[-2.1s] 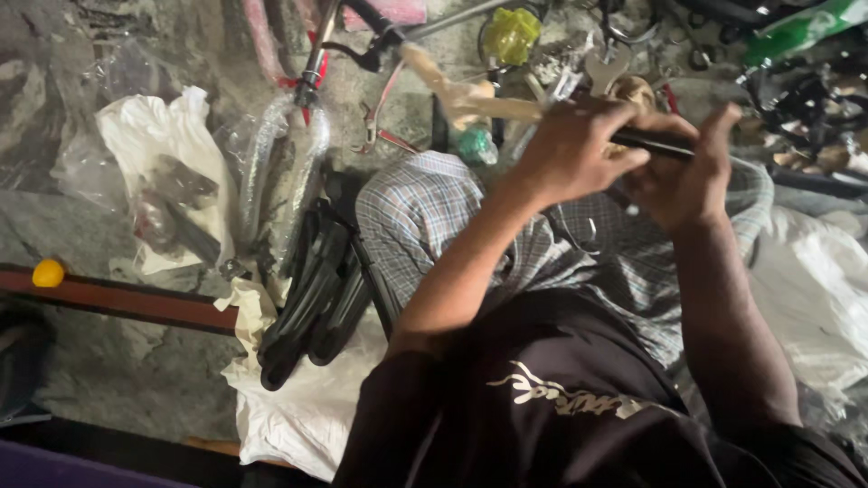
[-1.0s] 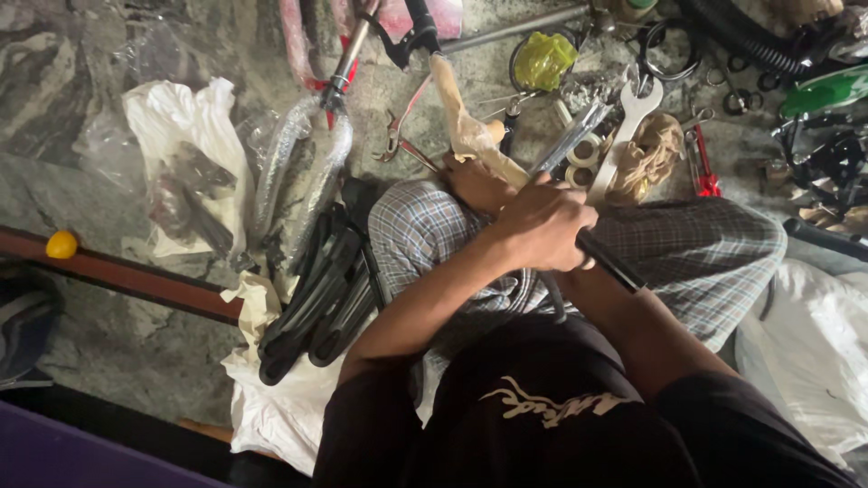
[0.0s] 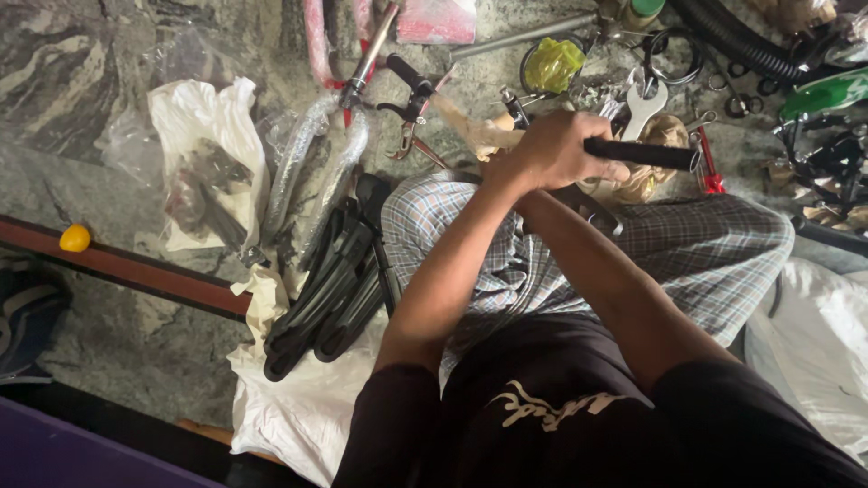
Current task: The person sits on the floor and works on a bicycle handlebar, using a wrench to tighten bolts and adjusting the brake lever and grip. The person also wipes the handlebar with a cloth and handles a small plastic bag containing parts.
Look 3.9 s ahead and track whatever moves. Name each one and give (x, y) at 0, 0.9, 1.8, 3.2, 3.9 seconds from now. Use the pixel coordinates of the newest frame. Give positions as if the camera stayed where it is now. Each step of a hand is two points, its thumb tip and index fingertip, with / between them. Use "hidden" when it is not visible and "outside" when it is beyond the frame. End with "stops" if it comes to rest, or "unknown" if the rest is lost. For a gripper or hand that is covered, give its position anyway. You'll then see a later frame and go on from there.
bicycle handlebar with brake levers: (488, 138) (499, 145) (511, 156) (509, 147) (507, 148)
black rubber handlebar grip: hidden (736, 199) (769, 225) (812, 190) (763, 217)
left hand: (623, 184)/(598, 159) (617, 186)/(618, 172) (642, 212)/(614, 201) (646, 203)/(621, 188) (645, 201)/(612, 194)
right hand: (483, 177)/(484, 166) (758, 219)/(733, 185) (756, 250)/(735, 198) (808, 209)/(837, 196) (753, 244)/(740, 197)

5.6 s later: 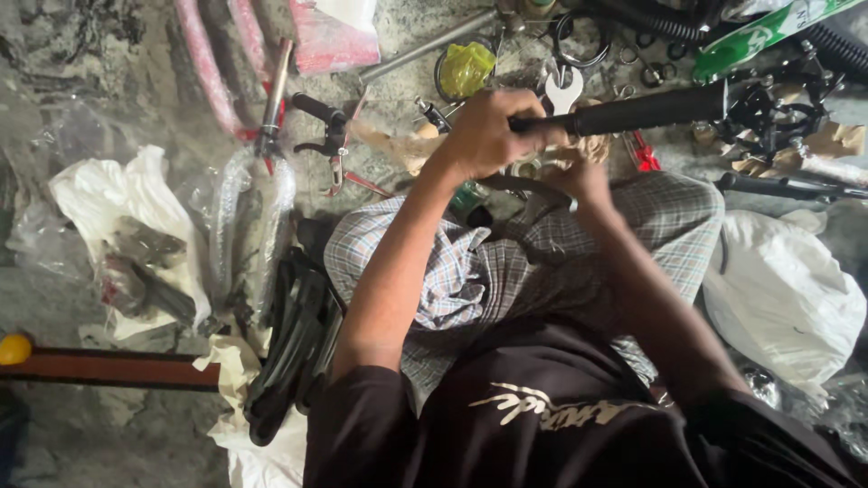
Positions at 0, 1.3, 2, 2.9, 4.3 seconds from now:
bicycle handlebar with brake levers: (420, 146) (433, 142) (433, 143) (439, 151) (430, 143)
black rubber handlebar grip: (651, 110) (664, 86) (689, 102) (683, 119) (674, 111)
left hand: (560, 135)/(536, 134) (542, 71)/(533, 98) (553, 82)/(542, 98) (557, 99)/(547, 107) (543, 92)/(533, 102)
right hand: (551, 166)/(561, 145) (642, 101)/(640, 96) (620, 145)/(629, 139) (758, 50)/(719, 92) (593, 148)/(601, 139)

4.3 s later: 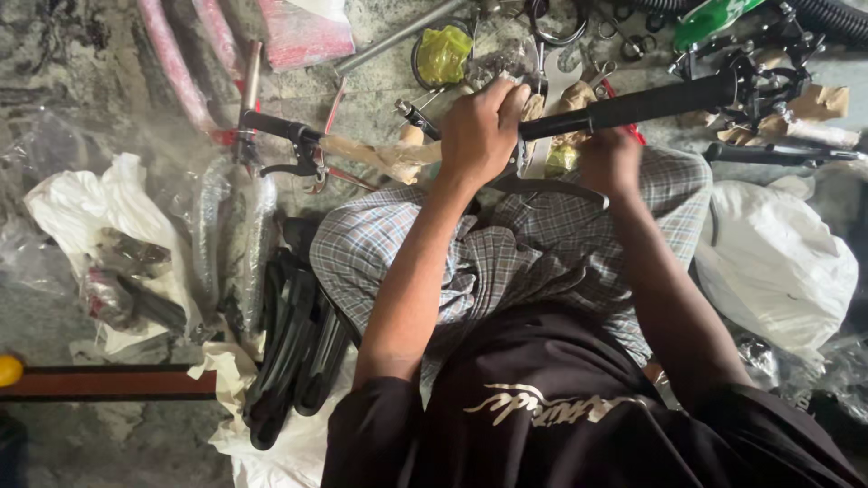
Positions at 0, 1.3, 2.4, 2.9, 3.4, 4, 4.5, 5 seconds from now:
bicycle handlebar with brake levers: (414, 155) (391, 162) (379, 171) (392, 182) (371, 181) (364, 193) (373, 188) (355, 207)
black rubber handlebar grip: (662, 102) (636, 83) (645, 97) (668, 147) (617, 131) (610, 144) (614, 134) (564, 163)
large silver open-end wrench: (534, 146) (754, 122) outside (853, 232) (699, 159) (697, 150) (696, 142) (711, 118)
left hand: (524, 92)/(516, 103) (436, 120)/(436, 140) (431, 126)/(427, 148) (461, 130)/(441, 158) (437, 128)/(428, 130) (433, 142)/(419, 135) (439, 130)/(427, 145) (422, 141)/(414, 134)
right hand: (583, 142)/(590, 133) (662, 138)/(662, 130) outside/(867, 170) (788, 185)/(758, 166) (763, 169)/(748, 155) outside (697, 168)/(689, 160) (740, 139)/(726, 137)

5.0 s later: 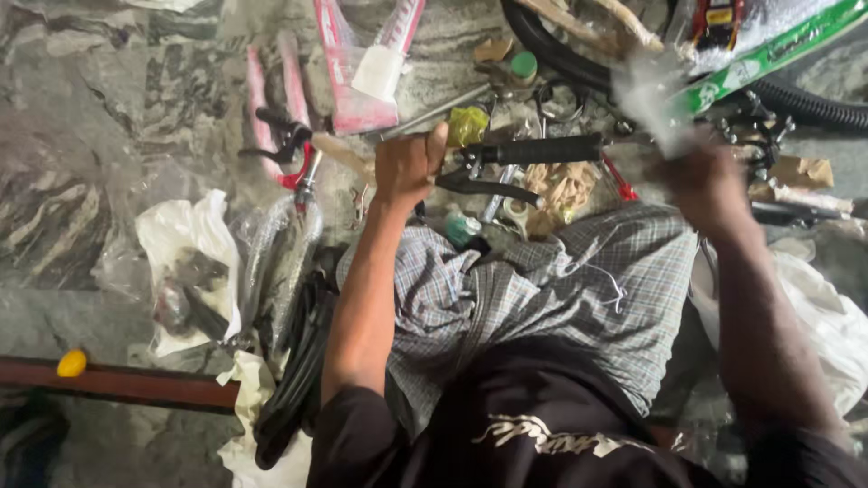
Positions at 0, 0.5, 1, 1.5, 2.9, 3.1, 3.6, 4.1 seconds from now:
bicycle handlebar with brake levers: (388, 168) (390, 152) (406, 152) (398, 150) (405, 139) (407, 128) (491, 141) (563, 101)
black rubber handlebar grip: (549, 150) (552, 130) (568, 143) (557, 116) (576, 182) (564, 218) (452, 207) (420, 176)
large silver open-end wrench: (662, 122) (645, 136) (627, 150) (802, 131) (532, 198) (515, 182) stops
left hand: (443, 118)/(440, 123) (447, 113)/(442, 124) (461, 107)/(452, 137) (456, 107)/(449, 119) (493, 131)/(472, 153) (481, 138)/(468, 148) (485, 114)/(492, 125) (335, 143)/(349, 141)
right hand: (691, 144)/(684, 147) (736, 140)/(720, 141) (628, 167)/(630, 171) (723, 156)/(714, 148) (545, 201)/(544, 193) (519, 197)/(518, 166) (507, 149)/(486, 165) (553, 129)/(558, 112)

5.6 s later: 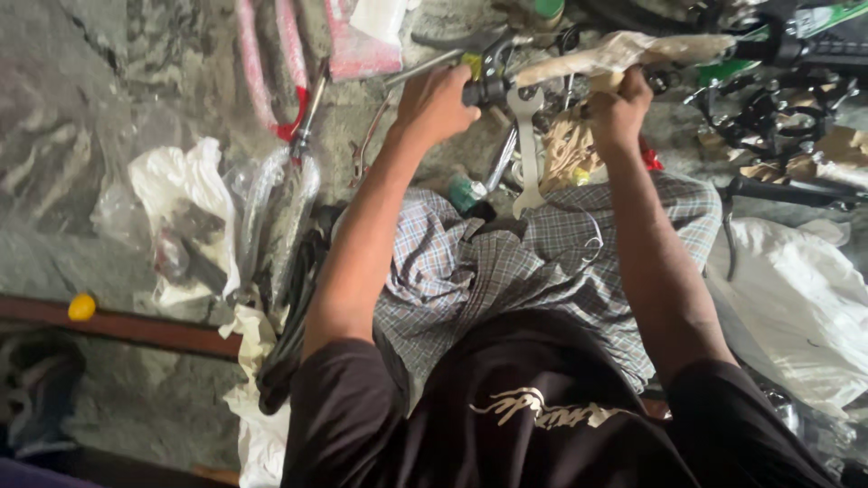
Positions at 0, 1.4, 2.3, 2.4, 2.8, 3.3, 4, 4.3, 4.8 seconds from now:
bicycle handlebar with brake levers: (617, 54) (619, 73) (478, 48) (471, 56) (475, 44) (478, 49) (483, 53) (469, 67) (439, 87)
black rubber handlebar grip: (454, 95) (451, 138) (346, 115) (344, 115) (351, 104) (361, 104) (364, 115) (361, 114) (376, 118)
large silver open-end wrench: (528, 152) (528, 152) (528, 152) (528, 152) (504, 123) (440, 107) (400, 172) (413, 195) (416, 204)
crumpled tan cloth: (572, 152) (572, 152) (572, 152) (572, 152) (572, 152) (572, 152) (572, 152) (572, 152) (558, 118)
left hand: (472, 107)/(465, 83) (431, 129)/(415, 125) (342, 111)/(343, 94) (342, 106)/(342, 92) (343, 91)/(365, 78) (345, 87)/(374, 79) (366, 98)/(376, 68) (385, 99)/(389, 73) (414, 98)/(411, 87)
right hand: (600, 94)/(604, 71) (608, 113)/(607, 88) (489, 87)/(499, 67) (516, 118)/(524, 100) (521, 158)/(529, 135) (486, 148)/(488, 107) (444, 215)/(441, 192) (457, 228)/(456, 218) (531, 161)/(527, 139)

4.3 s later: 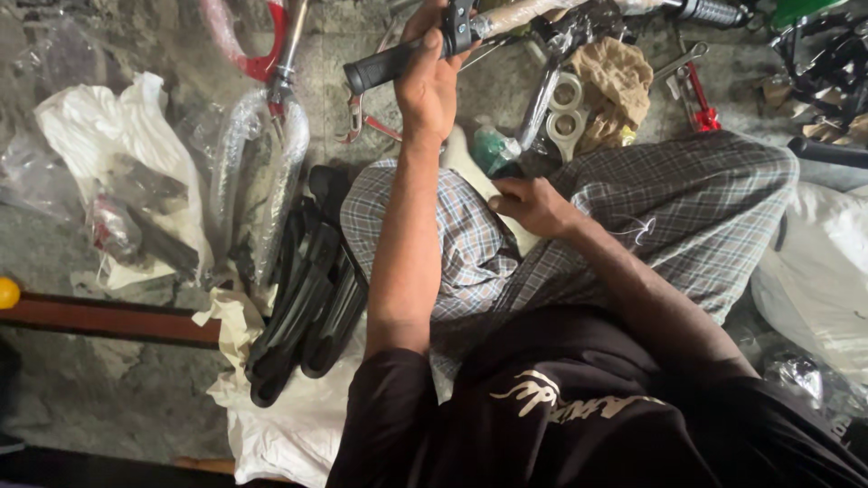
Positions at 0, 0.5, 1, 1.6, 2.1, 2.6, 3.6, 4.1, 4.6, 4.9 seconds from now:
bicycle handlebar with brake levers: (549, 4) (494, 27) (518, 22) (543, 7) outside outside outside outside outside outside
black rubber handlebar grip: (393, 62) (404, 65) (404, 70) (404, 64) (408, 71) (415, 72) (404, 66) (413, 74) (408, 67) (411, 60)
large silver open-end wrench: (488, 187) (499, 202) stops
crumpled tan cloth: (613, 84) (611, 71) (615, 92) (513, 143) (506, 146) (497, 141) stops
small red-handled tool: hidden hidden hidden (563, 127) (554, 108) (542, 82) hidden hidden hidden (505, 31)
left hand: (430, 43)/(434, 3) (460, 41)/(454, 24) (461, 37)/(458, 15) (472, 45)/(462, 4) (462, 39)/(456, 13) (458, 53)/(465, 14) (468, 44)/(462, 9) (471, 48)/(473, 15) (469, 38)/(469, 9) (480, 39)/(472, 2)
right hand: (496, 204)/(492, 191) (585, 125)/(584, 99) (620, 108)/(616, 102) (600, 117)/(595, 104) (566, 146)/(557, 131) (556, 91)/(550, 83) outside outside outside (518, 31)/(521, 23)

